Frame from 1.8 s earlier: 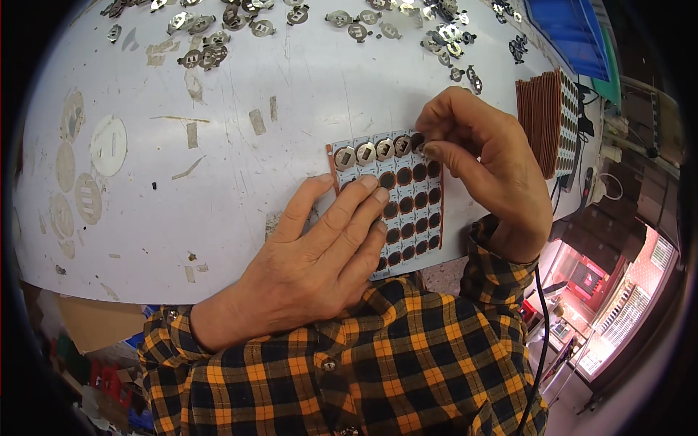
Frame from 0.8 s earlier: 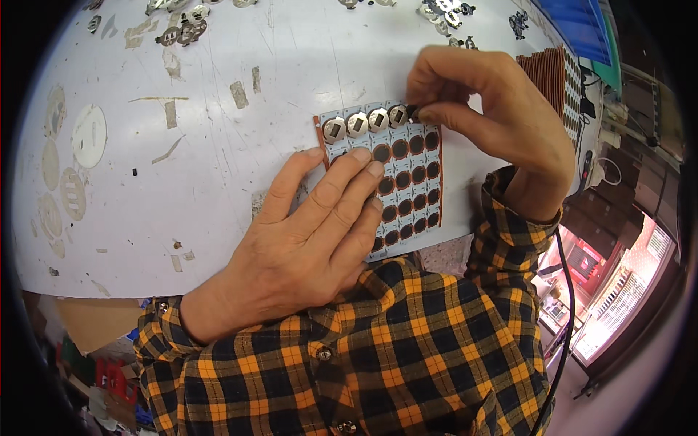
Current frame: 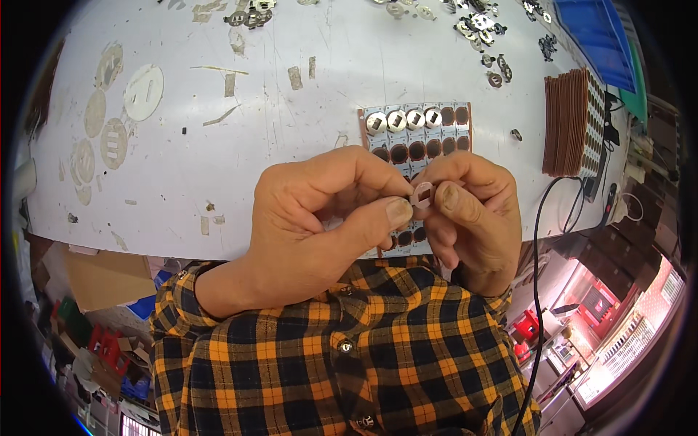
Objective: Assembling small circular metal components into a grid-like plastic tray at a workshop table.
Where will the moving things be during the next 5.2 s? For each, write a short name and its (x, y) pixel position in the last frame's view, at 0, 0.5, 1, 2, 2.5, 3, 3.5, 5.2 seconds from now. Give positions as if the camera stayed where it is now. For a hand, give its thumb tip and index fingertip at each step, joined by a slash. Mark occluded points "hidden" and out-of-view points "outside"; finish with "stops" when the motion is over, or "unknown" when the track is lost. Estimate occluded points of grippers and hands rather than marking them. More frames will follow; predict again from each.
round metal clip: (422, 195) (415, 190) (422, 176) (445, 116) stops
round metal clip: (516, 134) (516, 134) (516, 134) (516, 134) (516, 134) (508, 131) (493, 132) (459, 114)
left hand: (397, 207)/(403, 202) (395, 207)/(390, 212) (397, 203)/(401, 193) (392, 256)/(418, 203) (396, 255)/(415, 199) (386, 253)/(410, 196) (390, 255)/(411, 196) (400, 256)/(411, 199)
right hand: (438, 183)/(422, 190) (429, 185)/(424, 186) (434, 175)/(430, 155) (451, 125)/(451, 114) (515, 133)/(520, 121) (510, 137)/(513, 138) (493, 141)/(488, 123) (462, 129)/(468, 113)

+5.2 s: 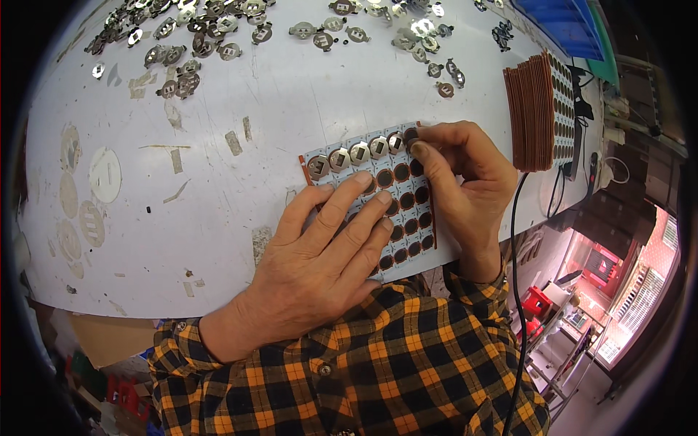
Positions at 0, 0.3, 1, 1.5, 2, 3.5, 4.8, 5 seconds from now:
round metal clip: (412, 136) (412, 136) (411, 135) (408, 202) (370, 261) (409, 139) (406, 117) (406, 117)
round metal clip: (444, 89) (444, 89) (444, 89) (444, 89) (444, 89) (444, 89) (382, 214) (362, 227)
left hand: (377, 284)/(377, 229) (375, 283)/(380, 228) (366, 275)/(376, 227) (373, 265)/(371, 220) (351, 270)/(352, 266) (372, 282)/(384, 239) (358, 240)/(358, 198) (346, 240)/(352, 221)
right hand: (419, 147)/(424, 129) (419, 142)/(421, 130) (419, 143)/(422, 132) (421, 196)/(417, 175) (375, 265)/(379, 246) (416, 144)/(414, 135) (397, 210)/(383, 178) (379, 218)/(367, 189)

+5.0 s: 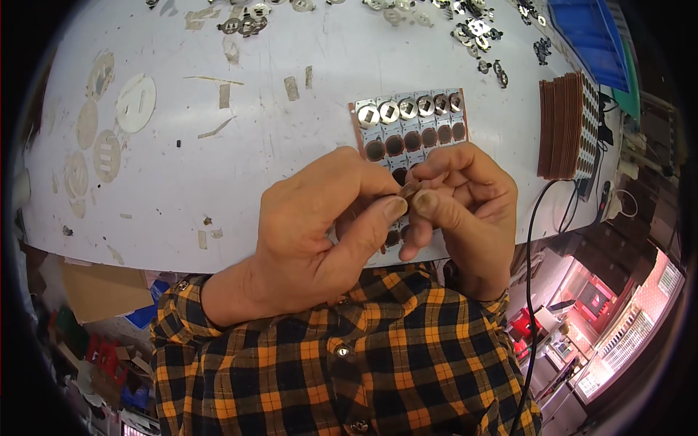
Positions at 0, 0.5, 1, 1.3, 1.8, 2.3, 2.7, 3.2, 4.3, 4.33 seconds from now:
round metal clip: (410, 192) (395, 153) (381, 153) (379, 154) (375, 146) stops
left hand: (387, 207)/(397, 187) (390, 247)/(397, 222) (387, 254)/(391, 226) (385, 254)/(390, 229) (380, 251)/(392, 224) (382, 254)/(392, 226) (382, 251)/(392, 222) (381, 246)/(394, 217) (388, 236)/(388, 224) (388, 236)/(388, 224)
right hand: (421, 190)/(413, 161) (410, 154)/(412, 137) (401, 154)/(400, 143) (403, 154)/(395, 142) (468, 110)/(469, 96) (459, 114)/(463, 98) stops

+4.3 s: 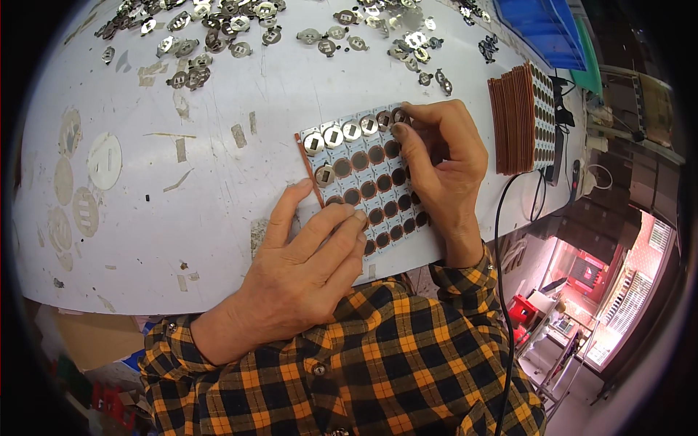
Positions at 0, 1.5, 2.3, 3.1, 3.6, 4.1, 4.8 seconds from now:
round metal clip: hidden hidden hidden hidden (449, 95) (436, 114) (403, 112)

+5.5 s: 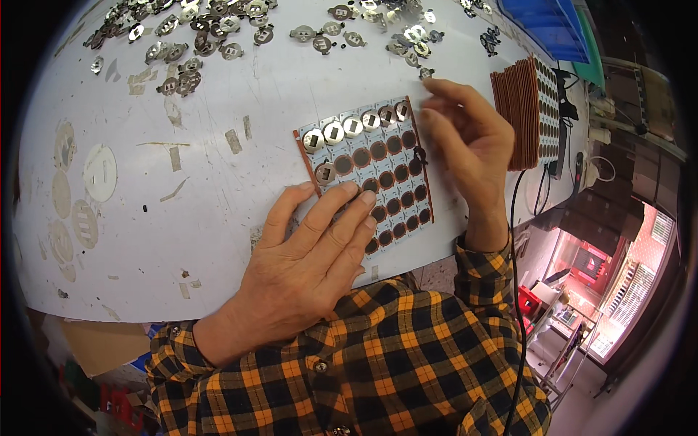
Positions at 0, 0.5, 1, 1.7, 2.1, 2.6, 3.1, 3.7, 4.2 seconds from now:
round metal clip: (420, 156) (426, 158) (435, 183) (404, 177) (356, 164) (351, 162) (346, 165) stops
round metal clip: (426, 73) (426, 73) (426, 73) (426, 73) (426, 73) (426, 73) (426, 73) (426, 73) (378, 154)
right hand: (430, 117)/(426, 100) (433, 160)/(431, 147) (459, 177)/(453, 167) (416, 174)/(405, 159) (372, 165)/(369, 148) (369, 162)/(364, 148) (437, 89)/(437, 75) (451, 88)/(451, 80) (396, 144)/(391, 128)

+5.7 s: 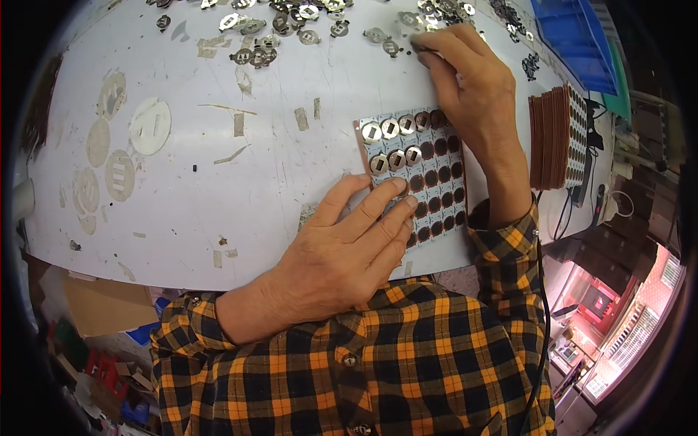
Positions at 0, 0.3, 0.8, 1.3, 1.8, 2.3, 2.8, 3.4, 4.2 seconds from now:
round metal clip: (419, 46) (442, 131) (459, 147) (438, 154) (428, 151) (426, 156) (426, 151) stops
right hand: (434, 54)/(427, 38) (452, 137)/(443, 122) (462, 154)/(463, 131) (442, 160)/(445, 147) (433, 154)/(436, 141) (432, 160)/(430, 150) (433, 157)/(432, 145) (430, 154)/(430, 141) (438, 148)/(439, 147)

